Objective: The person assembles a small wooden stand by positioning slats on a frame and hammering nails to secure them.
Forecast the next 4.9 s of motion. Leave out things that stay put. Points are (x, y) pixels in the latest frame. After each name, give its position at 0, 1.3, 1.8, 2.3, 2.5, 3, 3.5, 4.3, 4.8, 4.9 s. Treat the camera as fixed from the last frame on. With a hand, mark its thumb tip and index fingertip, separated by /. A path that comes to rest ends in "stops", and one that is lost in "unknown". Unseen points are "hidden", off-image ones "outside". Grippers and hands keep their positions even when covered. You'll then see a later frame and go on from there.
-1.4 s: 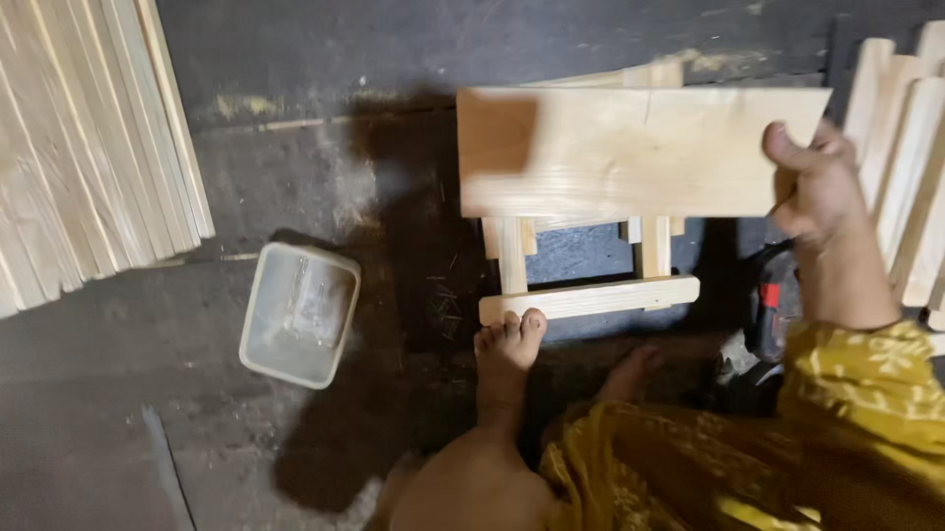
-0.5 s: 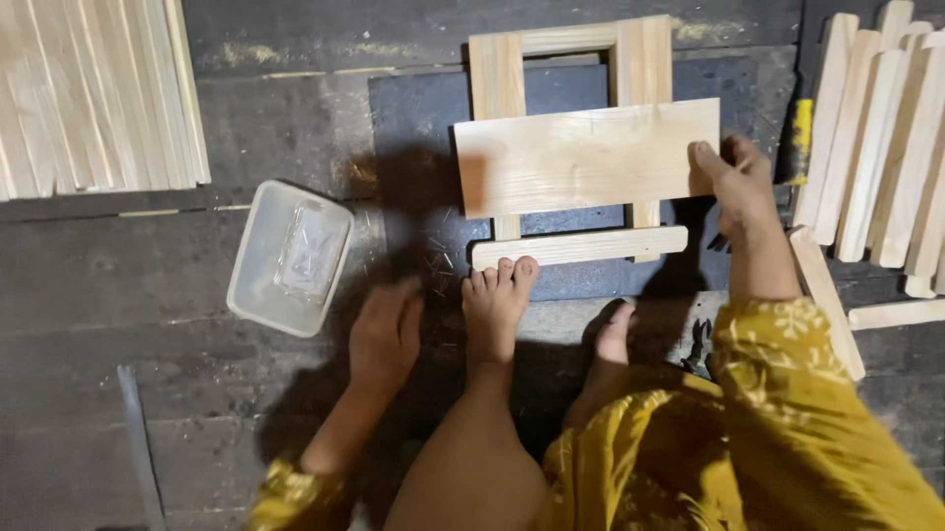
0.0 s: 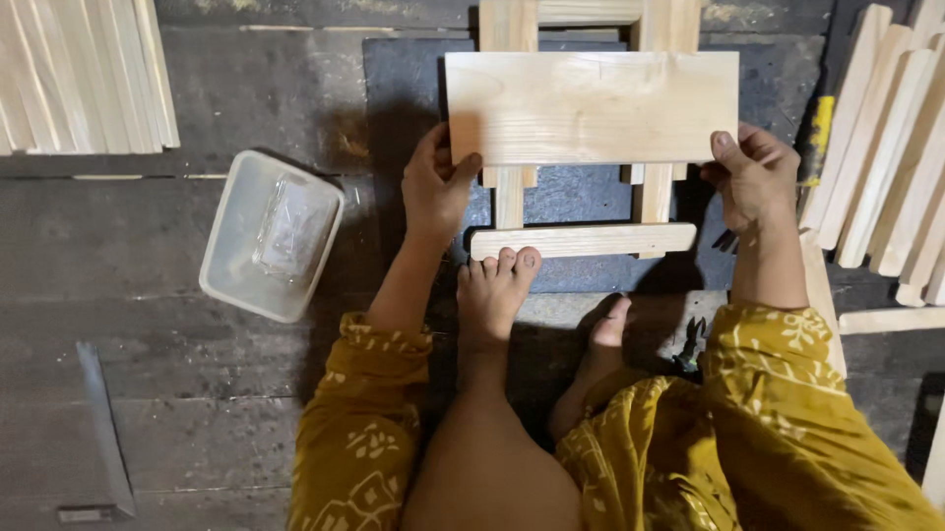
wide pale wooden board: (592, 108) (590, 130) stops
left hand: (475, 160)/(454, 130) (469, 178)/(465, 161) (413, 213)/(405, 191) (405, 249)/(411, 238) (410, 233)/(415, 218) (433, 223)/(419, 216) (428, 228)/(425, 232) (332, 250)/(333, 231) (320, 201)/(307, 205) (315, 200)/(309, 207)
right hand: (717, 137)/(719, 130) (706, 160)/(712, 154) (720, 209)/(730, 201) (676, 237)/(691, 223) (669, 241)/(685, 226) (665, 239)/(675, 233) (667, 240)/(674, 236) stops

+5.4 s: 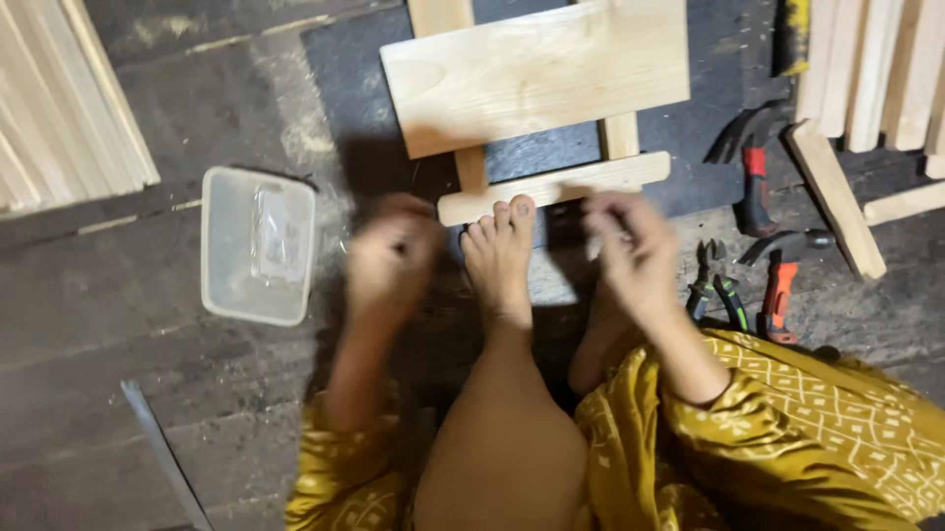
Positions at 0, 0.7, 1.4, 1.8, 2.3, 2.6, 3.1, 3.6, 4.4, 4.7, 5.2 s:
claw hammer with red and black handle: (754, 167) (754, 167) (754, 163) (766, 164) (764, 183) (731, 183) (699, 156) (685, 123) (723, 106) (747, 106) (710, 98)
small metal nail: hidden (615, 228) hidden hidden hidden hidden hidden hidden hidden (604, 94) (604, 94)
left hand: (425, 235)/(432, 219) (628, 233)/(625, 223) (585, 144)/(582, 120) (596, 96)/(598, 101) (597, 85)/(604, 93) (594, 85)/(603, 94) (596, 87)/(600, 101) (594, 89)/(601, 94) (589, 89)/(591, 84) (431, 131)/(381, 135) (397, 161)/(413, 148)
right hand: (592, 209)/(593, 197) (637, 229)/(627, 226) (733, 209)/(776, 174) (757, 196)/(772, 183) (744, 216)/(746, 204) (716, 214)/(718, 204) (697, 173)/(687, 177) (686, 144)/(674, 148) (698, 123)/(694, 135) (703, 94)/(724, 108) (663, 91)/(696, 106)

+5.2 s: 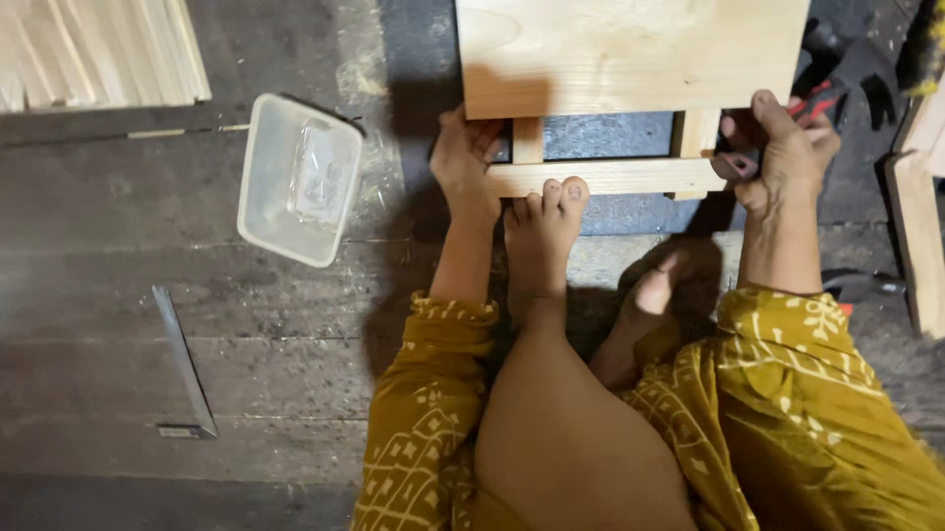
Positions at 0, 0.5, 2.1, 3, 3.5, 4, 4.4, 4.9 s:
claw hammer with red and black handle: (809, 108) (815, 103) (810, 133) (753, 126) (766, 116) (778, 119) (742, 127) (742, 131)
left hand: (449, 118)/(467, 106) (478, 111)/(474, 105) (621, 117)/(617, 64) (602, 127)/(616, 78) (593, 131)/(614, 78) (585, 132)/(616, 80) (579, 137)/(613, 83) (588, 130)/(613, 83)
right hand: (756, 90)/(789, 114) (757, 91)/(790, 117) (803, 155)/(765, 188) (760, 154)/(736, 174) (776, 147)/(743, 174) (785, 153)/(762, 170) (749, 149)/(724, 165) (743, 154)/(726, 156)

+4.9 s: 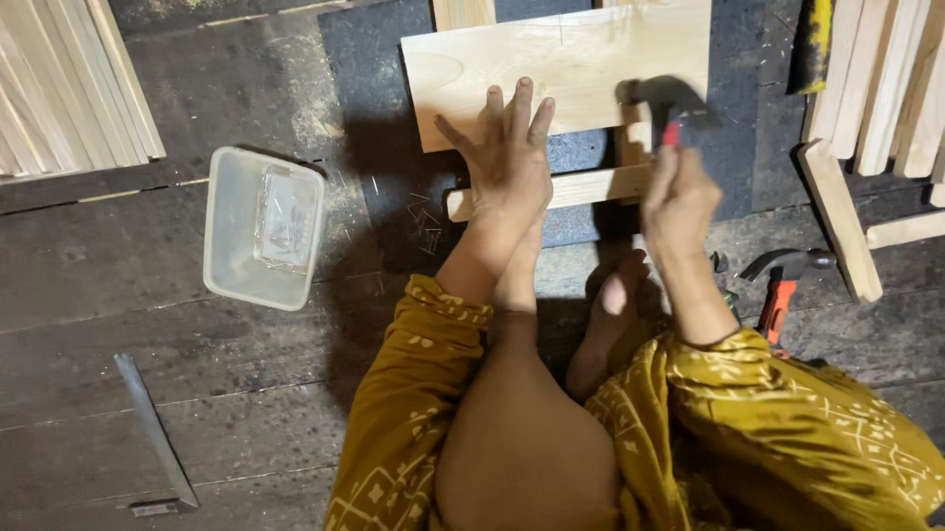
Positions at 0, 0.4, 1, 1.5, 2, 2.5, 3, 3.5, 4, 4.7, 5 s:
claw hammer with red and black handle: (669, 134) (659, 160) (687, 126) (710, 120) (705, 141) (749, 194) (729, 208) (714, 208) stops
small metal nail: hidden hidden hidden hidden hidden hidden hidden hidden hidden (468, 214) (488, 218)
left hand: (534, 147)/(550, 104) (534, 147)/(552, 99) (528, 147)/(550, 99) (530, 148)/(549, 101) (530, 142)/(547, 100) (507, 180)/(511, 131) (288, 220)/(282, 234) (270, 227)/(277, 215) (272, 220)/(249, 202) (449, 215)/(442, 188) (476, 219)/(476, 208)
right hand: (672, 155)/(659, 158) (675, 188)/(661, 203) (688, 144)/(664, 154) (709, 142)/(678, 150) (687, 165)/(678, 165) (749, 199)/(749, 214) (728, 215)/(746, 229) (721, 205)/(749, 216) (682, 191)/(721, 181) (462, 217)/(461, 227) (496, 230)/(495, 234)

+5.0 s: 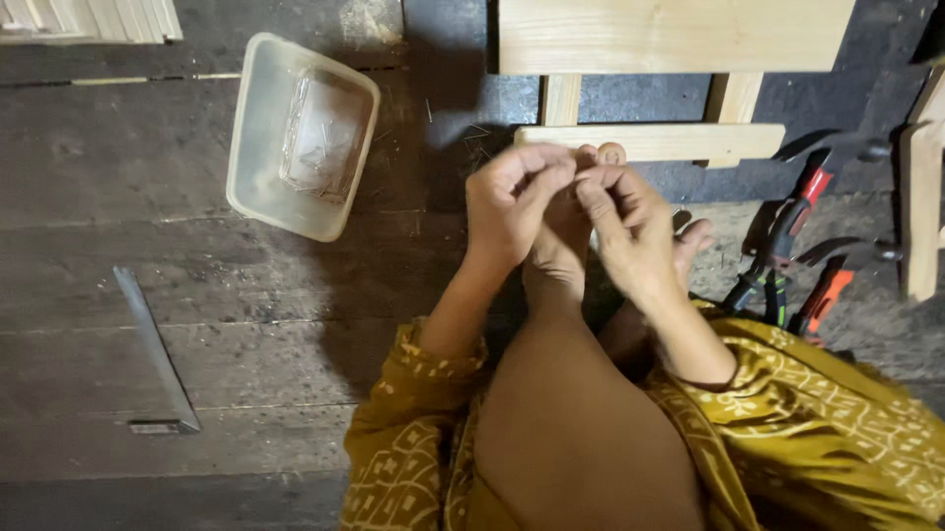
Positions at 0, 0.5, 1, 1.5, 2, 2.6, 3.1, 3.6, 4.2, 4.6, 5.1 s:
wide pale wooden board: (675, 19) (675, 19) (675, 19) (675, 19) (675, 19) (675, 19) (675, 19) (675, 19) (679, 11) (683, 2) (683, 2)
claw hammer with red and black handle: (812, 187) (812, 187) (819, 186) (827, 183) (766, 135) (663, 77) (660, 71) (769, 106) (691, 122) (696, 93) (682, 93)
small metal nail: (574, 167) hidden hidden hidden hidden hidden hidden (600, 42) (600, 42) hidden hidden
left hand: (570, 166)/(571, 154) (580, 57)/(589, 58) (591, 41)/(598, 48) (590, 35)/(602, 41) (603, 46)/(600, 46) (594, 38)/(593, 44) (582, 45)/(594, 41) (491, 67)/(479, 63) (529, 67)/(502, 50) (593, 62)/(599, 16) (591, 48)/(610, 47)
right hand: (589, 183)/(584, 186) (810, 200)/(846, 197) (788, 213)/(820, 207) (794, 208)/(820, 210) (750, 158)/(748, 158) (678, 104)/(661, 121) (683, 95)/(659, 108) (768, 124)/(736, 147) (699, 141)/(682, 161) (703, 114)/(684, 142) (691, 112)/(674, 137)

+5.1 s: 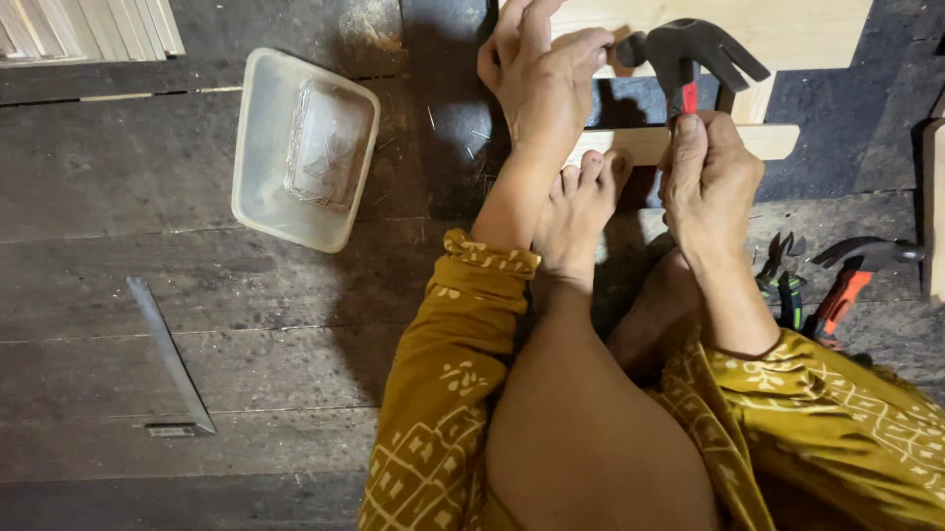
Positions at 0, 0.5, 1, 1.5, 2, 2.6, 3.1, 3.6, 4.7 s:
claw hammer with red and black handle: (685, 99) (718, 71) (742, 55) (732, 69) (735, 58) (700, 79) (585, 122) (718, 64) (715, 61)
left hand: (591, 50)/(612, 49) (577, 81)/(581, 6) (573, 84)/(563, 22) (578, 85)/(569, 39) (576, 80)/(573, 33) (584, 79)/(581, 47) (538, 66)/(534, 20) (580, 66)/(576, 46) (590, 54)/(580, 27)
right hand: (694, 119)/(678, 144) (719, 95)/(694, 116) (743, 86)/(707, 105) (735, 103)/(699, 110) (740, 89)/(712, 108) (706, 104)/(691, 124) (589, 138)/(610, 107) (715, 85)/(697, 118) (741, 297)/(803, 275)

